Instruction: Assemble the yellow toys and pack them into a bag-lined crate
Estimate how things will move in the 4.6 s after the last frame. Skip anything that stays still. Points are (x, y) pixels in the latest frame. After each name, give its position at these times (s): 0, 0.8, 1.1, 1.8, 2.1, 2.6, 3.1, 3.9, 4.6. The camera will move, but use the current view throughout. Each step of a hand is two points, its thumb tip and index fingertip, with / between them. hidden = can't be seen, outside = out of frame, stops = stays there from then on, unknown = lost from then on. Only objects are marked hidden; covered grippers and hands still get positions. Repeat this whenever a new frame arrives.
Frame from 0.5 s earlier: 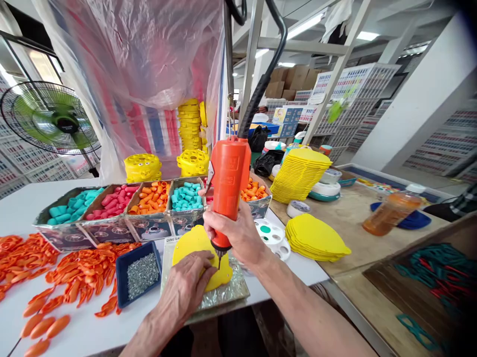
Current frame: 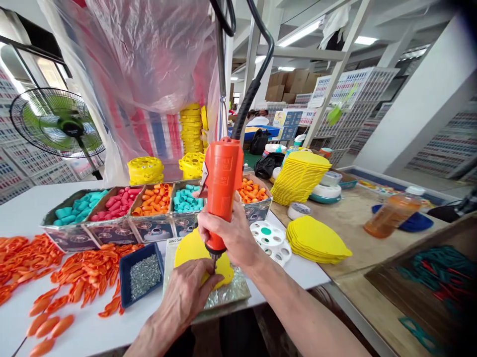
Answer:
orange electric screwdriver: (221, 194) (220, 200) (209, 206) (201, 216) (201, 219) (201, 221) (207, 225) (237, 200) (240, 178)
yellow duck pop toy: (201, 259) (200, 261) (201, 265) (197, 265) (197, 265) (197, 263) (197, 263) (204, 258) (207, 246)
left hand: (219, 274)/(213, 277) (214, 277)/(214, 274) (200, 299)/(201, 258) (202, 297)/(203, 259) (202, 295)/(205, 259) (203, 296)/(205, 262) (201, 293)/(204, 268) (228, 281)/(226, 253) (218, 257)/(221, 243)
right hand: (195, 216)/(196, 200) (193, 221)/(199, 221) (182, 229)/(193, 231) (173, 245)/(185, 239) (173, 249)/(189, 243) (176, 251)/(191, 246) (177, 257)/(190, 249) (215, 219)/(223, 217) (218, 197)/(224, 194)

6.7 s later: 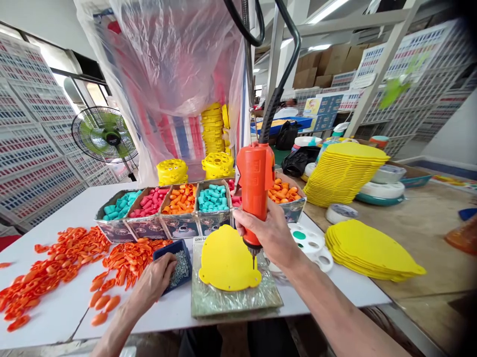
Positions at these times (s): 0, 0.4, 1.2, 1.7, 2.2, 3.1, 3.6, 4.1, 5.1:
orange electric screwdriver: (255, 194) (253, 197) (242, 187) (230, 188) (230, 190) (228, 195) (205, 184) (200, 186) (210, 176)
left hand: (174, 260)/(177, 266) (174, 260)/(175, 266) (211, 272)/(211, 281) (226, 279)/(224, 290) (229, 277)/(228, 288) (217, 268)/(219, 276) (234, 284)/(233, 291) (229, 278)/(232, 285) (222, 268)/(224, 276)
right hand: (231, 211)/(241, 215) (230, 213)/(239, 215) (216, 207)/(224, 206) (202, 210)/(209, 205) (204, 212)/(213, 212) (202, 215)/(213, 212) (185, 198)/(194, 196) (181, 199)/(190, 197) (189, 192)/(200, 194)

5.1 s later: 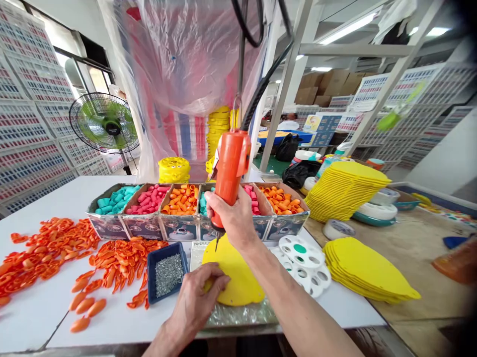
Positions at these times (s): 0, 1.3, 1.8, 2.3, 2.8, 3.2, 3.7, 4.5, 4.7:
orange electric screwdriver: (228, 179) (238, 195) (215, 203) (205, 217) (204, 221) (219, 205) (256, 189) (261, 187) (256, 179)
left hand: (226, 277)/(227, 286) (221, 273)/(227, 274) (241, 327)/(259, 326) (252, 326)/(272, 334) (249, 324)/(268, 332) (250, 320)/(260, 338) (178, 268)/(183, 264) (178, 260)/(181, 251) (225, 301)/(222, 257)
right hand: (205, 194)/(214, 197) (212, 213)/(221, 216) (189, 223)/(200, 221) (180, 240)/(193, 237) (180, 246)/(190, 240) (189, 228)/(200, 226) (231, 206)/(237, 204) (239, 206)/(248, 204) (237, 202)/(242, 196)

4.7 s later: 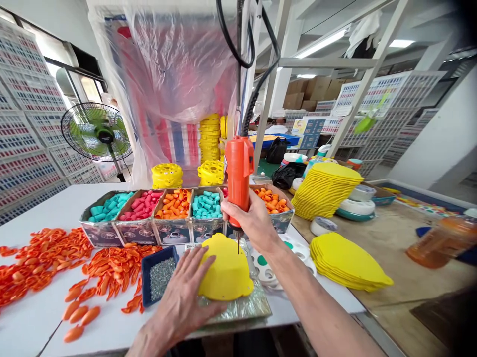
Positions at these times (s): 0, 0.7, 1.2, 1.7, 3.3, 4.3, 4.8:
orange electric screwdriver: (238, 182) (223, 171) (200, 144) stops
yellow duck pop toy: (222, 269) (216, 252) (191, 256) (197, 286) (191, 337) (195, 325) (197, 329)
left hand: (216, 299)/(212, 257) (198, 275)/(199, 255) (170, 273)/(177, 265) (174, 262)/(184, 258) unknown
right hand: (220, 204)/(226, 198) (215, 204)/(217, 193) (219, 227)/(216, 213) (211, 268)/(206, 256) (207, 343)/(202, 309) (215, 324)/(210, 302) (209, 338)/(209, 316)

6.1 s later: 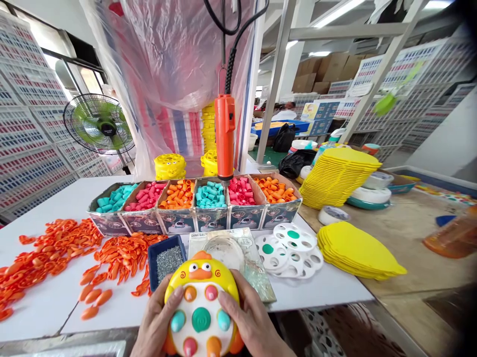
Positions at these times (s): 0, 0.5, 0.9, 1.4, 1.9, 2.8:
right hand: (221, 291)/(214, 273) (223, 300)/(226, 274) (223, 295)/(221, 275) (220, 287)/(215, 278) stops

